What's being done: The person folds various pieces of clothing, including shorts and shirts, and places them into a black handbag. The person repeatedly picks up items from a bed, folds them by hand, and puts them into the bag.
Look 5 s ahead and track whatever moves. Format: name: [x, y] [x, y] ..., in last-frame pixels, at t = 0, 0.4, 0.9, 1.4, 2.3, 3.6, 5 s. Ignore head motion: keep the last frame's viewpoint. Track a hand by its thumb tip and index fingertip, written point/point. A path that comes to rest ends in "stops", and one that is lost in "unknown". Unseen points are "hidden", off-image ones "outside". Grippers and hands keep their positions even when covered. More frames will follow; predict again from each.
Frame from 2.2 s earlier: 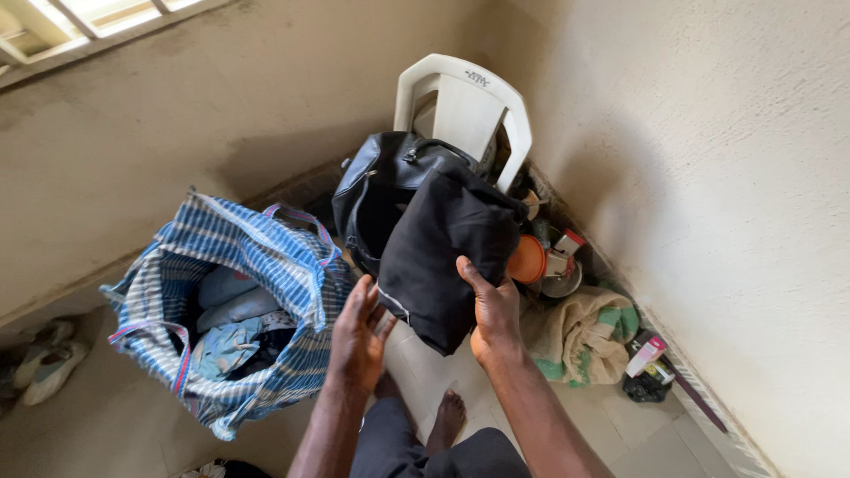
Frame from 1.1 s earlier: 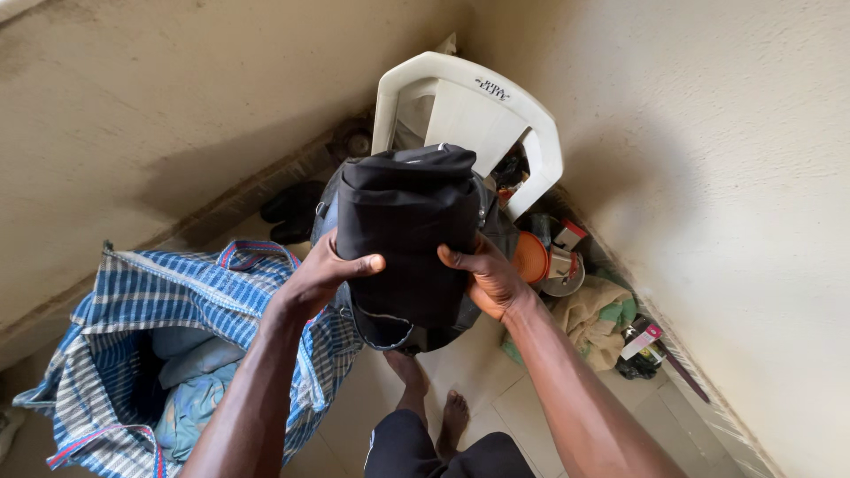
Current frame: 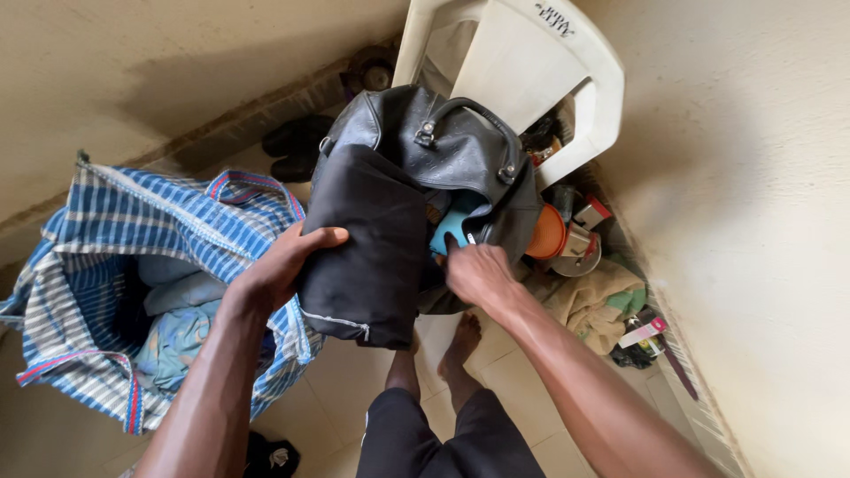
black folded garment: [364, 246] [410, 248] [429, 204] [423, 244] [448, 267] hidden hidden
black leather handbag: [432, 186] [437, 172] [453, 172] [434, 178] [430, 182] [448, 191] [448, 191]
left hand: [340, 234]/[353, 225] [415, 221]/[409, 215] [450, 176]/[450, 160] [437, 240]/[444, 221] [468, 255]/[468, 225] [446, 288]/[457, 267] outside
right hand: [447, 262]/[455, 248] [486, 271]/[499, 243] [489, 275]/[501, 250] [489, 277]/[498, 255] [495, 293]/[496, 284] [585, 293]/[548, 268] outside

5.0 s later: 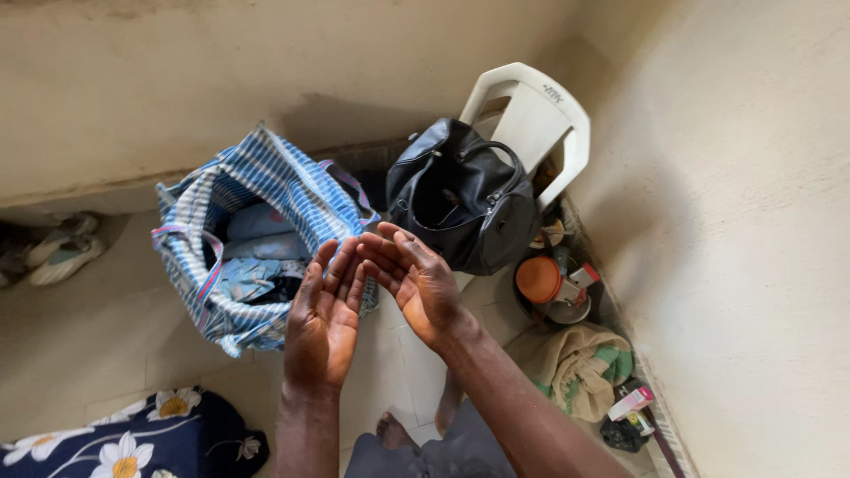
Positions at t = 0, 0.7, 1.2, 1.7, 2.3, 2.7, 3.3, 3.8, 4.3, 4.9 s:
left hand: [308, 266]/[334, 241] [292, 358]/[306, 316] outside outside outside outside outside outside outside outside
right hand: [405, 235]/[383, 226] [419, 272]/[377, 281] [381, 372]/[335, 388] outside outside outside outside outside outside outside

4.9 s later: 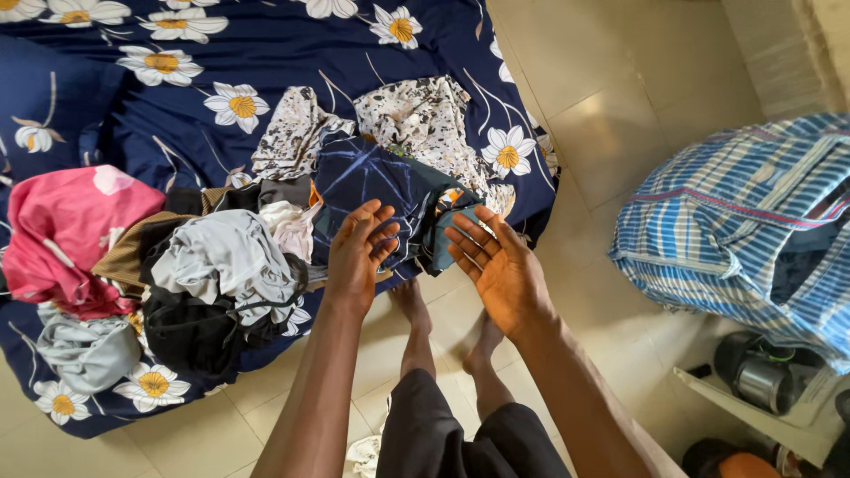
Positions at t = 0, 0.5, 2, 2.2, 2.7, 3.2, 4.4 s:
navy tie-dye shorts: [365, 189] [365, 189] [382, 226] [409, 246] [500, 253] [544, 251] [441, 152]
left hand: [368, 216]/[377, 206] [388, 207]/[395, 202] [392, 231]/[391, 223] [447, 276]/[428, 235] [591, 387]/[582, 330] [579, 396]/[485, 325] unknown
right hand: [504, 223]/[478, 213] [508, 207]/[485, 203] [521, 242]/[490, 229] [512, 266]/[487, 234] [599, 267]/[572, 227] [826, 401]/[767, 310] [691, 444]/[635, 369]

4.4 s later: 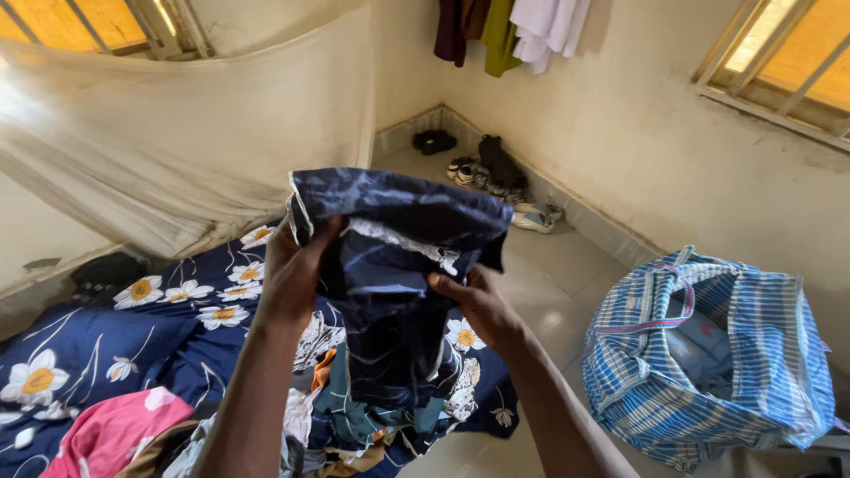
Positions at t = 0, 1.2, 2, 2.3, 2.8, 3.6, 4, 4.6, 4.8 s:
navy tie-dye shorts: [392, 266] [372, 343] [465, 455] [470, 453] [473, 440] [462, 441] [526, 468] outside outside
left hand: [337, 222]/[338, 203] [330, 330]/[381, 309] [407, 411]/[434, 386] [439, 389]/[445, 374] [477, 448]/[463, 381] [426, 399]/[453, 406] [478, 412]/[502, 422] [607, 476]/[563, 370] outside/[774, 475]
right hand: [437, 279]/[431, 277] [517, 333]/[515, 316] [517, 429]/[492, 383] [506, 444]/[505, 368] [488, 402]/[489, 378] [447, 450]/[514, 410] [577, 451]/[568, 428] outside/[689, 428] outside/[680, 458]

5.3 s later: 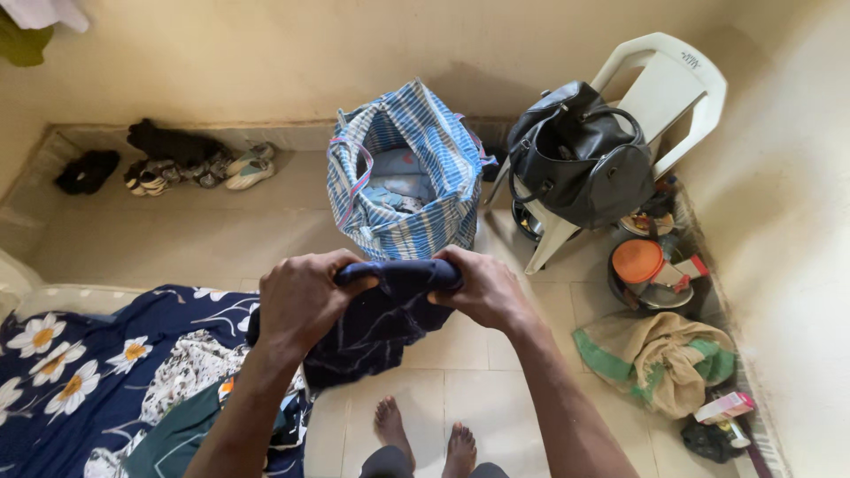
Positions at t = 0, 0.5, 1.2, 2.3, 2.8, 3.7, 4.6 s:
navy tie-dye shorts: [379, 308] [377, 254] [385, 231] [477, 172] [508, 197] [426, 121] [466, 114]
left hand: [375, 283]/[364, 270] [388, 261]/[385, 218] [385, 237]/[379, 195] [412, 170]/[444, 162] [469, 171]/[492, 168] [401, 111]/[413, 103] [428, 126]/[440, 124]
right hand: [431, 303]/[432, 265] [397, 241]/[395, 201] [401, 205]/[397, 207] [509, 143]/[498, 127] [554, 135]/[522, 150] [493, 134]/[521, 159] [536, 107]/[523, 113]

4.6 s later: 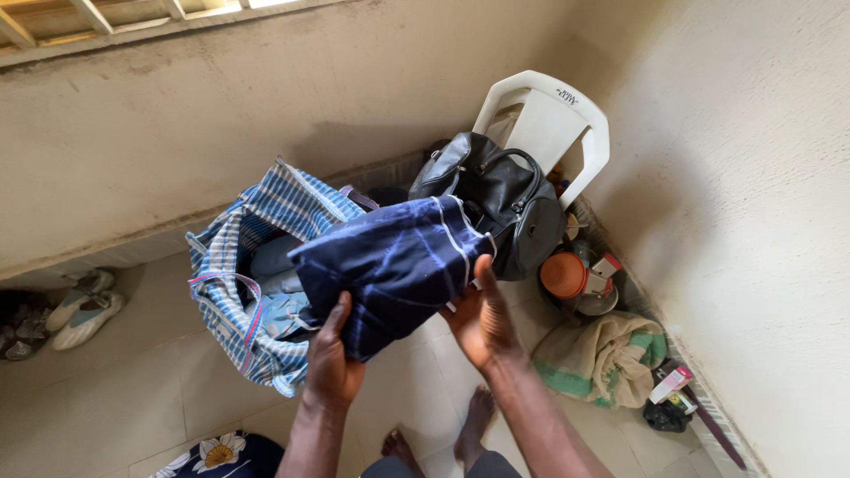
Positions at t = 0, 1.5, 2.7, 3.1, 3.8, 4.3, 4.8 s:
navy tie-dye shorts: [388, 272] [518, 221] [537, 164] [475, 191] [468, 197] [471, 193] [457, 222]
black leather handbag: [491, 199] [491, 199] [476, 196] [500, 168] [488, 167] [490, 183] [487, 179]
left hand: [340, 298]/[353, 282] [483, 207]/[488, 204] [461, 163]/[466, 175] [452, 120]/[475, 135] [477, 127]/[490, 142] [469, 172]/[461, 155] [437, 158]/[432, 145]
right hand: [488, 267]/[458, 243] [549, 205]/[537, 198] [536, 165]/[546, 164] [478, 202]/[491, 190] [465, 196]/[479, 192] [474, 187]/[472, 192] [474, 204]/[478, 208]

